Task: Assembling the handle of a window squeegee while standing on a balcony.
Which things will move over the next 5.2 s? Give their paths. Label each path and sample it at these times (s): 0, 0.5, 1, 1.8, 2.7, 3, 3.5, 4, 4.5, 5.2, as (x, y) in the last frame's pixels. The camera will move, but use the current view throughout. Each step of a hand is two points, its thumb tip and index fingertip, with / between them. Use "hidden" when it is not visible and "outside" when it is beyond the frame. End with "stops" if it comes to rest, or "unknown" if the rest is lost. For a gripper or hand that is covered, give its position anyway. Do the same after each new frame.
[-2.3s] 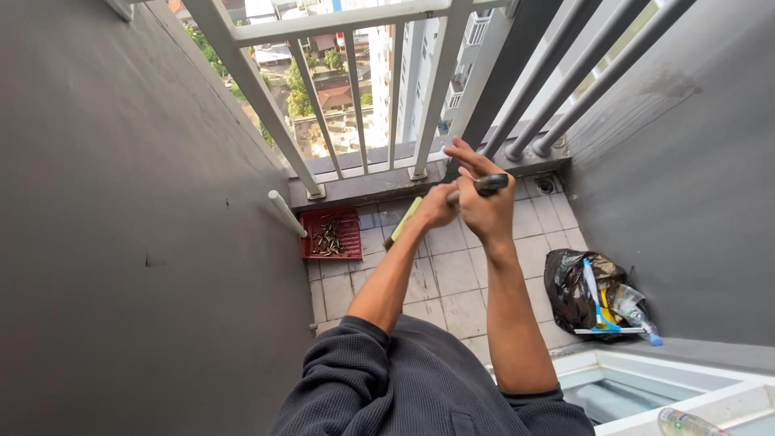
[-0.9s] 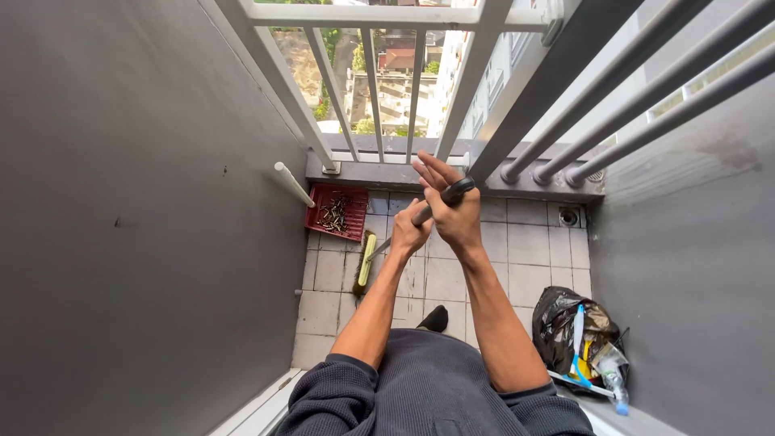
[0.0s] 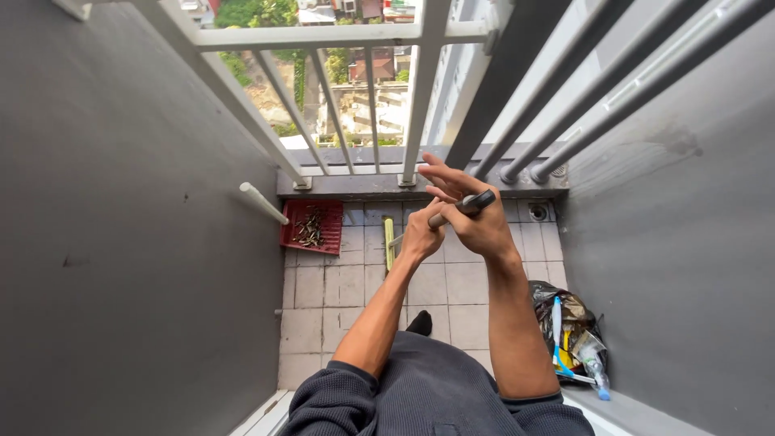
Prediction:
broom with yellow-green head and gray handle: (426, 225) (404, 226) (535, 201) (434, 231) (531, 204) (497, 206) (408, 233) (518, 204) (555, 200) (453, 175)
left hand: (437, 220)/(455, 203) (426, 220)/(421, 215) (545, 199)/(540, 195) (427, 226)/(434, 204) (543, 205)/(537, 197) (495, 199)/(510, 180) (409, 222)/(420, 204) (525, 208)/(526, 200) (544, 202)/(566, 185) (449, 182)/(470, 166)
right hand: (449, 208)/(424, 170) (408, 194)/(394, 168) (564, 181)/(545, 158) (457, 210)/(432, 194) (557, 189)/(531, 174) (529, 180)/(508, 157) (430, 208)/(400, 203) (549, 194)/(520, 183) (600, 177)/(585, 158) (477, 154)/(458, 140)

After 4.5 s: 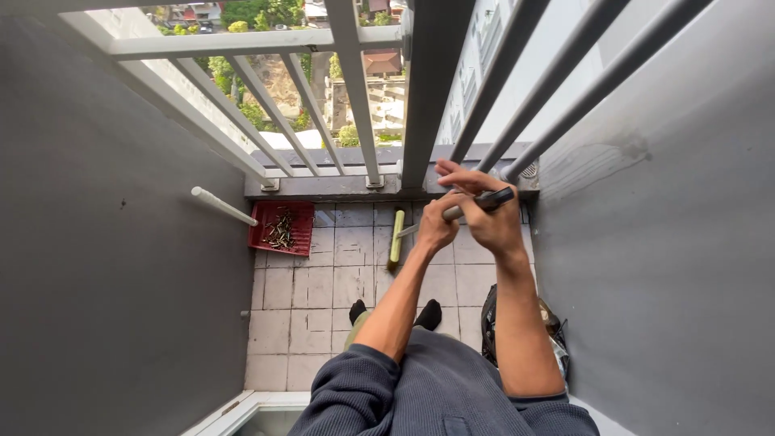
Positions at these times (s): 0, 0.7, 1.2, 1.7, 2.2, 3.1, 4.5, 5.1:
broom with yellow-green head and gray handle: (443, 217) (352, 190) (446, 193) (415, 178) (350, 186) (506, 202) (467, 194) (476, 191)
left hand: (450, 217)/(469, 199) (364, 194)/(382, 178) (456, 208)/(479, 196) (424, 186)/(442, 169) (362, 182)/(371, 176) (515, 212)/(530, 200) (486, 203)/(490, 193) (480, 206)/(502, 187)
right hand: (465, 198)/(445, 179) (357, 172)/(335, 158) (458, 157)/(446, 145) (430, 150)/(413, 124) (355, 166)/(327, 146) (531, 183)/(525, 147) (480, 176)/(456, 158) (505, 165)/(491, 137)

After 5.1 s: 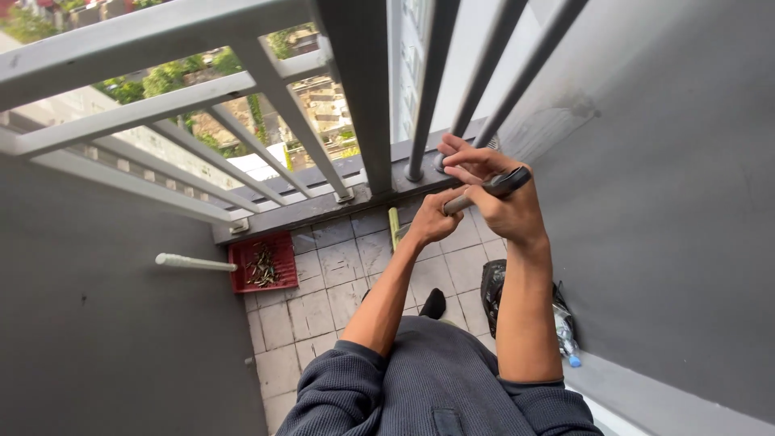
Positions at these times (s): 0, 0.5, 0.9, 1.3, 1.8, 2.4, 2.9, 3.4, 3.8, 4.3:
broom with yellow-green head and gray handle: (448, 208) (403, 222) (467, 210) (491, 204) (492, 203) (477, 217) (487, 212) (457, 209) (363, 219) (266, 268)
left hand: (456, 215)/(473, 190) (421, 219)/(425, 208) (486, 214)/(483, 205) (502, 199)/(500, 193) (504, 201)/(504, 191) (488, 221)/(485, 204) (508, 215)/(511, 200) (463, 211)/(477, 196) (379, 213)/(380, 190) (286, 247)/(284, 242)
right hand: (470, 185)/(448, 163) (394, 197)/(379, 176) (481, 200)/(450, 180) (490, 195)/(468, 185) (490, 204)/(462, 172) (484, 225)/(462, 218) (491, 226)/(461, 208) (461, 188)/(449, 174) (344, 182)/(328, 178) (215, 265)/(174, 284)

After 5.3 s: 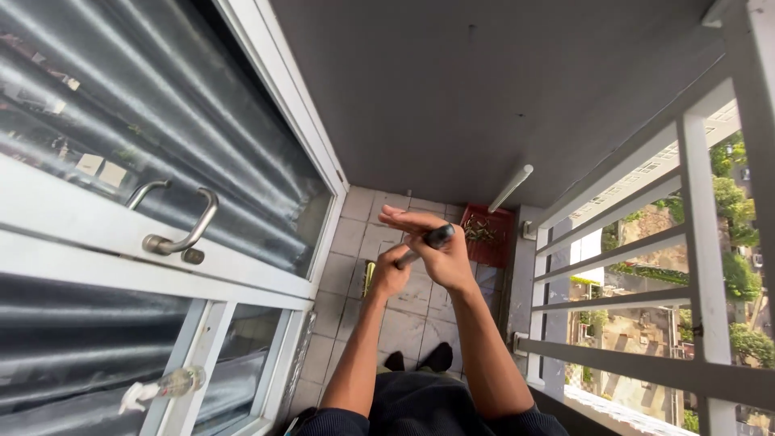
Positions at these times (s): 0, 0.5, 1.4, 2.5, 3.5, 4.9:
broom with yellow-green head and gray handle: (401, 263) (359, 299) (507, 305) (458, 295) (443, 293) (445, 300)
left hand: (408, 258)/(415, 239) (381, 296)/(377, 277) (509, 289)/(509, 285) (463, 279)/(462, 266) (440, 277)/(447, 256) (444, 285)/(459, 278)
right hand: (410, 239)/(395, 216) (361, 290)/(348, 279) (536, 287)/(517, 270) (495, 289)/(470, 265) (486, 296)/(465, 274) (501, 311)/(479, 295)

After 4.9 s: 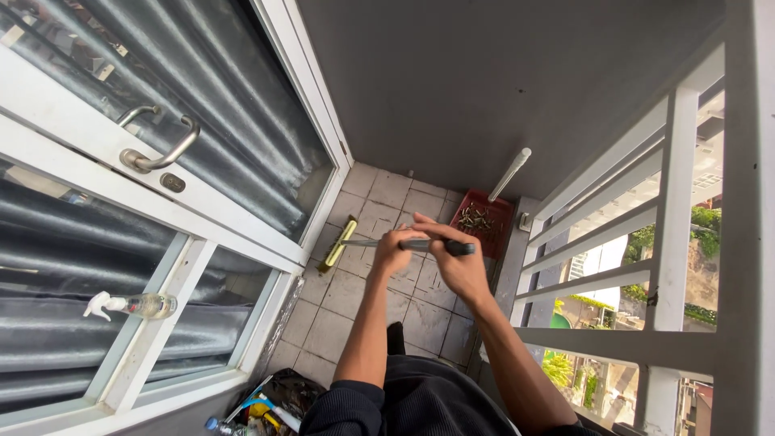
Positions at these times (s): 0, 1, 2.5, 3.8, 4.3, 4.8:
broom with yellow-green head and gray handle: (397, 245) (452, 249) (453, 246) (448, 250) (459, 247) (398, 257)
left hand: (407, 239)/(423, 234) (472, 246)/(463, 250) (473, 235)/(477, 230) (463, 246)/(476, 244) (469, 242)/(492, 226) (410, 255)/(428, 244)
right hand: (437, 247)/(416, 227) (462, 235)/(445, 217) (470, 229)/(462, 195) (479, 236)/(463, 205) (494, 218)/(489, 196) (438, 246)/(425, 228)

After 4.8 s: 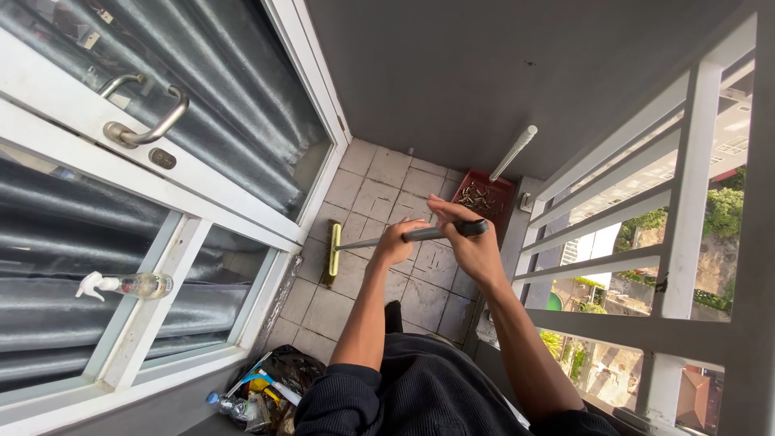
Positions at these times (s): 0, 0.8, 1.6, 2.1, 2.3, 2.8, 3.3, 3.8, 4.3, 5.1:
broom with yellow-green head and gray handle: (401, 237) (468, 234) (397, 242) (443, 238) (459, 229) (435, 230) (419, 236) (458, 231) (436, 228) (461, 229)
left hand: (412, 235)/(431, 224) (484, 226)/(493, 222) (404, 242)/(429, 228) (459, 234)/(460, 233) (470, 230)/(470, 231) (448, 224)/(465, 214) (427, 232)/(449, 219) (474, 236)/(470, 234) (448, 227)/(466, 219) (476, 235)/(475, 232)
right hand: (444, 226)/(430, 209) (491, 220)/(472, 192) (437, 240)/(415, 223) (464, 228)/(447, 201) (459, 228)/(441, 200) (474, 222)/(458, 201) (457, 223)/(442, 195) (466, 230)/(449, 197) (475, 225)/(458, 188) (464, 229)/(441, 201)

